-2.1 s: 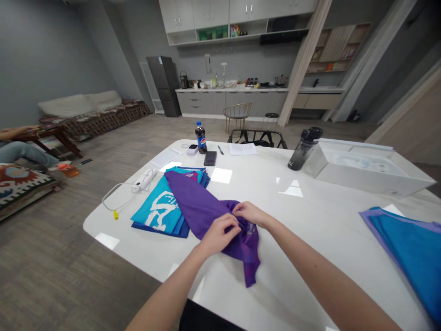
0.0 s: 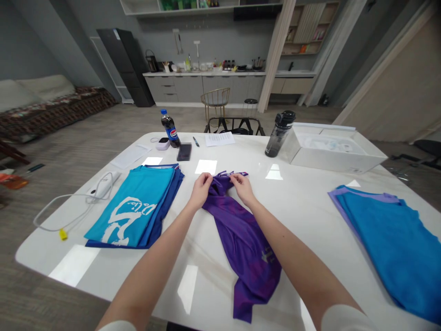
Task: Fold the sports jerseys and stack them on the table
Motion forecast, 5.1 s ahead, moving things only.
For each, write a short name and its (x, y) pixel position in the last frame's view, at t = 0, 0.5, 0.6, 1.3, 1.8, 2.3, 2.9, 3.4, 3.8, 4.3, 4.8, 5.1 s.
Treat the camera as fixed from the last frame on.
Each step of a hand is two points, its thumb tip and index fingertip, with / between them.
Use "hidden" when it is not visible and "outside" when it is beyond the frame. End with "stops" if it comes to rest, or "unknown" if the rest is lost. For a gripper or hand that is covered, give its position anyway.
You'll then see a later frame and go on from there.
purple sports jersey with pink striped sleeve: (241, 234) (235, 228) (235, 232) (233, 227) (245, 221) (243, 222) (244, 202) (242, 203) (245, 204) (246, 203) (249, 202) (250, 198)
right hand: (231, 177)/(228, 179) (235, 190)/(237, 190) (241, 191)/(242, 193) (254, 185)/(252, 184) (300, 193)/(298, 189) (273, 183)/(275, 186) (264, 167)/(267, 163) (288, 174)/(294, 177) (286, 174)/(281, 172) (304, 172)/(306, 170) (320, 175)/(320, 174) (267, 169)/(268, 166)

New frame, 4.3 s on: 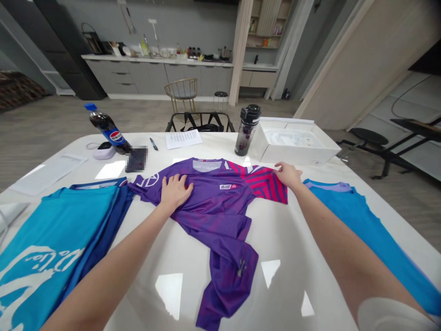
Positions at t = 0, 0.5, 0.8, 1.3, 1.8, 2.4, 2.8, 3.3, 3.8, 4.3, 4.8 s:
purple sports jersey with pink striped sleeve: (217, 213) (221, 210) (220, 207) (216, 201) (215, 226) (196, 262) (196, 257) (203, 261) (209, 276) (212, 267) (219, 246)
left hand: (192, 181)/(188, 174) (216, 160)/(213, 158) (210, 167)/(207, 159) (226, 217)/(231, 208) (229, 259)/(239, 251) outside/(145, 326) outside/(182, 322) outside outside outside (190, 275)/(187, 247)
right hand: (274, 169)/(275, 167) (288, 172)/(288, 170) (236, 172)/(238, 168) (235, 209)/(241, 206) (234, 273)/(235, 252) outside/(215, 330) (229, 330)/(232, 308) outside/(308, 326) outside outside (259, 257)/(258, 235)

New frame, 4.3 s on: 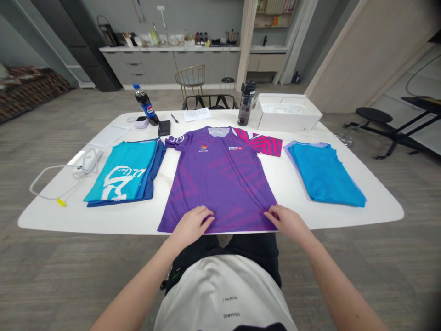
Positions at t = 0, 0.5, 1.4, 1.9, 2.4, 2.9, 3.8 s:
purple sports jersey with pink striped sleeve: (220, 173) (225, 173) (225, 173) (222, 167) (222, 166) (225, 169) (230, 167)
left hand: (212, 216)/(213, 215) (207, 184)/(204, 172) (174, 137)/(175, 134) (175, 136)/(176, 136) (175, 141)/(178, 136) (200, 138)/(200, 133) (229, 126)/(228, 126)
right hand: (265, 211)/(268, 215) (250, 179)/(251, 170) (198, 135)/(199, 131) (199, 127)/(200, 126) (202, 125)/(203, 126) (232, 136)/(233, 135) (269, 132)/(269, 133)

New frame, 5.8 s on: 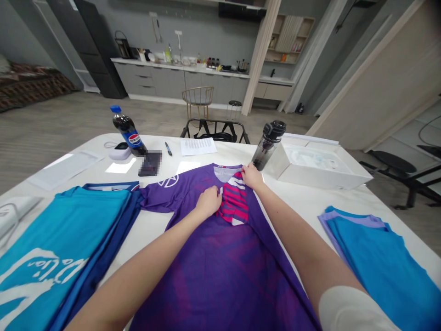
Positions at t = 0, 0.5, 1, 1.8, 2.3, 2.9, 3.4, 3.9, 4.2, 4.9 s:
purple sports jersey with pink striped sleeve: (219, 234) (217, 236) (224, 243) (224, 265) (230, 298) (214, 295) (217, 306) (213, 306) (216, 299) (213, 250)
left hand: (219, 194)/(220, 194) (203, 181)/(207, 172) (225, 201)/(221, 186) (260, 258)/(264, 255) (260, 257)/(265, 251) outside outside outside outside (200, 187)/(196, 182)
right hand: (242, 171)/(241, 170) (250, 169)/(248, 165) (237, 195)/(240, 184) outside/(316, 327) outside outside outside outside outside (247, 183)/(245, 176)

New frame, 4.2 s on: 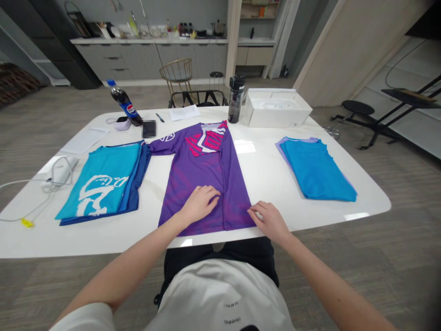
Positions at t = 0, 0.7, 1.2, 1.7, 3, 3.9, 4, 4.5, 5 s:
purple sports jersey with pink striped sleeve: (205, 172) (206, 174) (205, 166) (205, 166) (210, 166) (217, 163) (217, 162) (216, 168) (216, 171)
left hand: (218, 198)/(220, 198) (190, 137)/(187, 135) (184, 132)/(185, 135) (162, 137)/(159, 136) (199, 126)/(202, 124) (199, 123)/(199, 119) (202, 126)/(204, 122) (211, 144)/(209, 138) (199, 168)/(198, 166)
right hand: (250, 211)/(249, 214) (224, 129)/(223, 126) (226, 122)/(227, 123) (182, 130)/(179, 128) (216, 136)/(221, 138) (227, 125)/(229, 123) (226, 128)/(228, 124) (217, 144)/(217, 140) (216, 144)/(216, 143)

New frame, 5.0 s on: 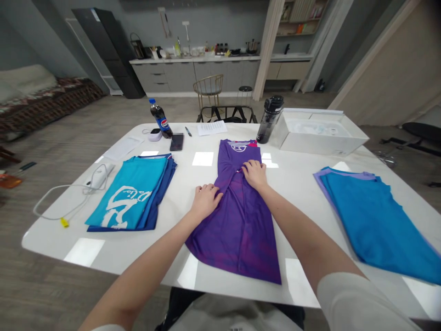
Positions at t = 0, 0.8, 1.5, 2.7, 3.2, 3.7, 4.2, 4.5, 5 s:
left hand: (222, 193)/(220, 190) (199, 245)/(199, 242) (249, 276)/(243, 273) (245, 170)/(245, 169) (243, 164)/(244, 160) (234, 174)/(233, 165) (219, 228)/(231, 225) (206, 258)/(223, 258) (225, 223)/(229, 225)
right hand: (243, 167)/(242, 165) (217, 218)/(213, 210) (242, 224)/(238, 222) (256, 155)/(257, 155) (256, 150)/(258, 148) (248, 171)/(248, 163) (265, 234)/(255, 222) (287, 266)/(273, 263) (277, 231)/(272, 231)

